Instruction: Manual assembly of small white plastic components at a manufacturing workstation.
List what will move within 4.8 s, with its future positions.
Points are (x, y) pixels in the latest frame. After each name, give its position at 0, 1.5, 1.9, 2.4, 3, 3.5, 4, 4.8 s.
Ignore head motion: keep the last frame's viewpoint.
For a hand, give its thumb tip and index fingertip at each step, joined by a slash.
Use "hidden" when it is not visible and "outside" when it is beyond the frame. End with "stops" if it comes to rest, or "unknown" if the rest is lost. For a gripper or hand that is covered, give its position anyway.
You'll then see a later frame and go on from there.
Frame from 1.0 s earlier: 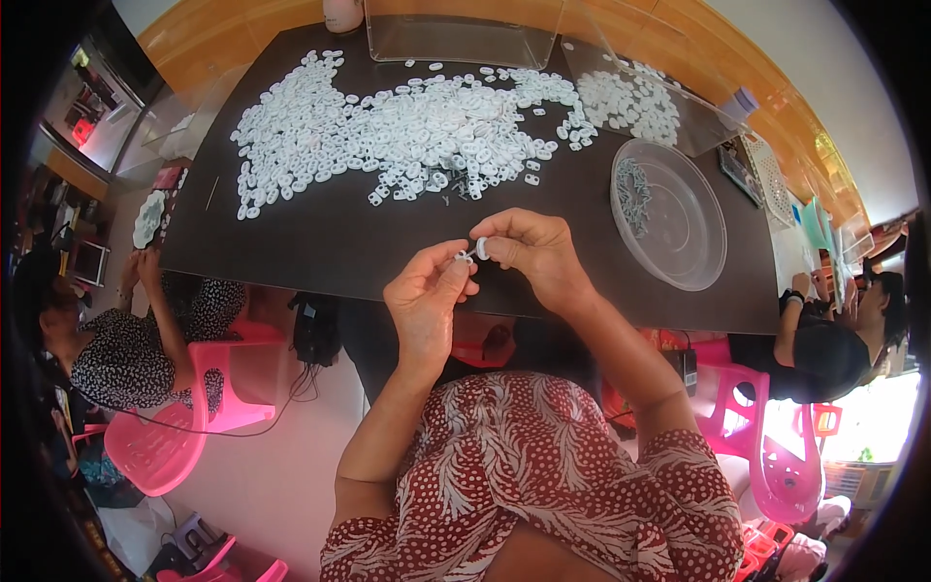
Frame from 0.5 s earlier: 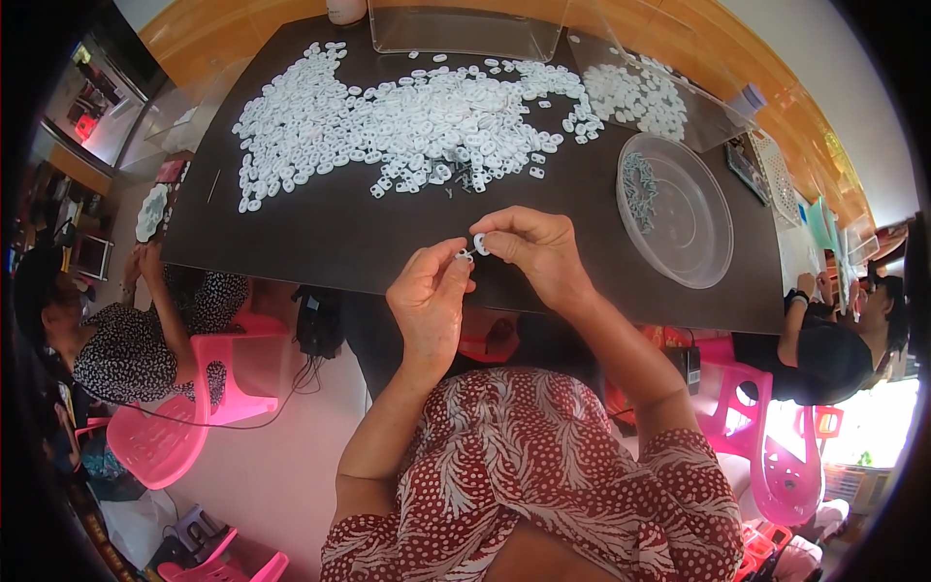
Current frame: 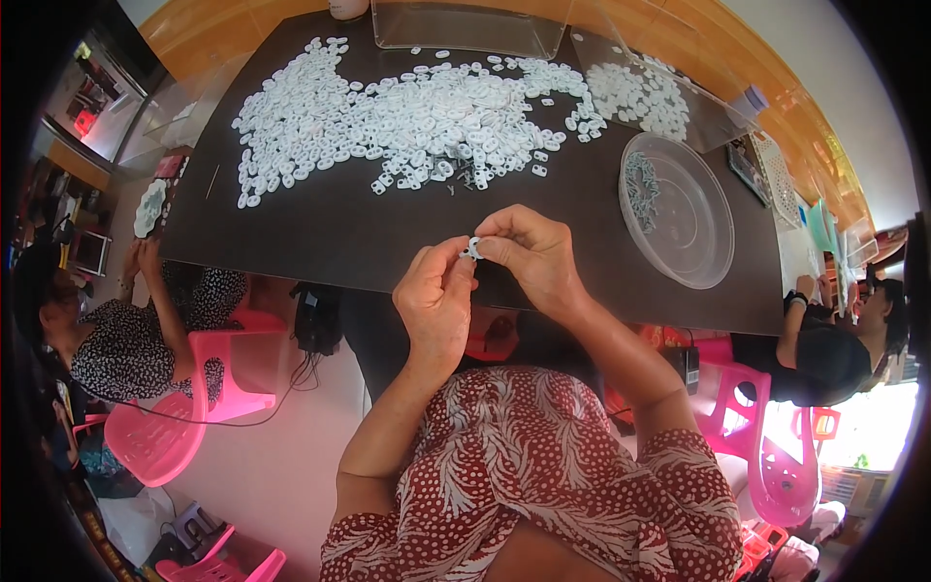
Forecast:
white plastic piece with metal pins: (468, 253) (478, 257) (472, 263) (468, 266) (464, 275) (469, 281) (472, 267) hidden
white plastic cap with holes: (474, 246) (479, 251) (472, 257) (469, 262) (464, 271) (469, 278) (473, 265) hidden
left hand: (467, 261)/(466, 239) (468, 253)/(472, 236) (463, 263)/(464, 238) (457, 266)/(461, 249) (450, 278)/(451, 259) (452, 284)/(459, 272) (457, 271)/(468, 252) (466, 247)/(472, 239)
right hand: (484, 242)/(480, 235) (488, 266)/(485, 239) (479, 275)/(483, 247) (474, 278)/(480, 248) (463, 286)/(472, 258) (464, 286)/(477, 266) (481, 272)/(487, 258) (570, 133)/(568, 127)

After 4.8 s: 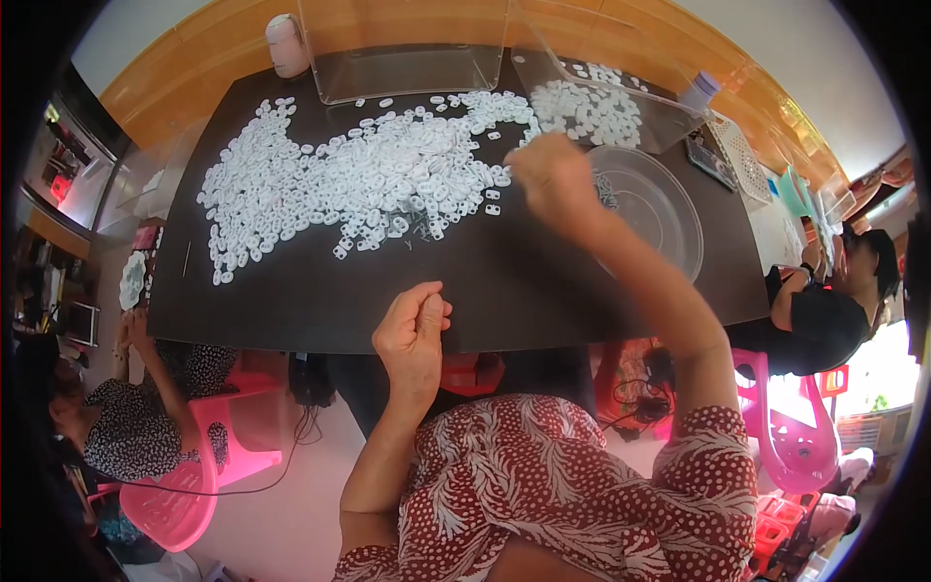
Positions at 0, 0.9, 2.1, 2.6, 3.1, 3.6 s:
small white plastic piece: hidden (463, 268) (403, 291) (396, 289) (407, 262) hidden
left hand: (435, 297)/(440, 287) (461, 278)/(462, 260) (408, 295)/(399, 286) (400, 291)/(393, 284) (407, 269)/(404, 257) (404, 259)/(403, 261)
right hand: (524, 164)/(521, 160) (472, 266)/(473, 267) (422, 240)/(427, 237) (414, 236)/(421, 234) (421, 255)/(427, 261) (417, 257)/(416, 247)

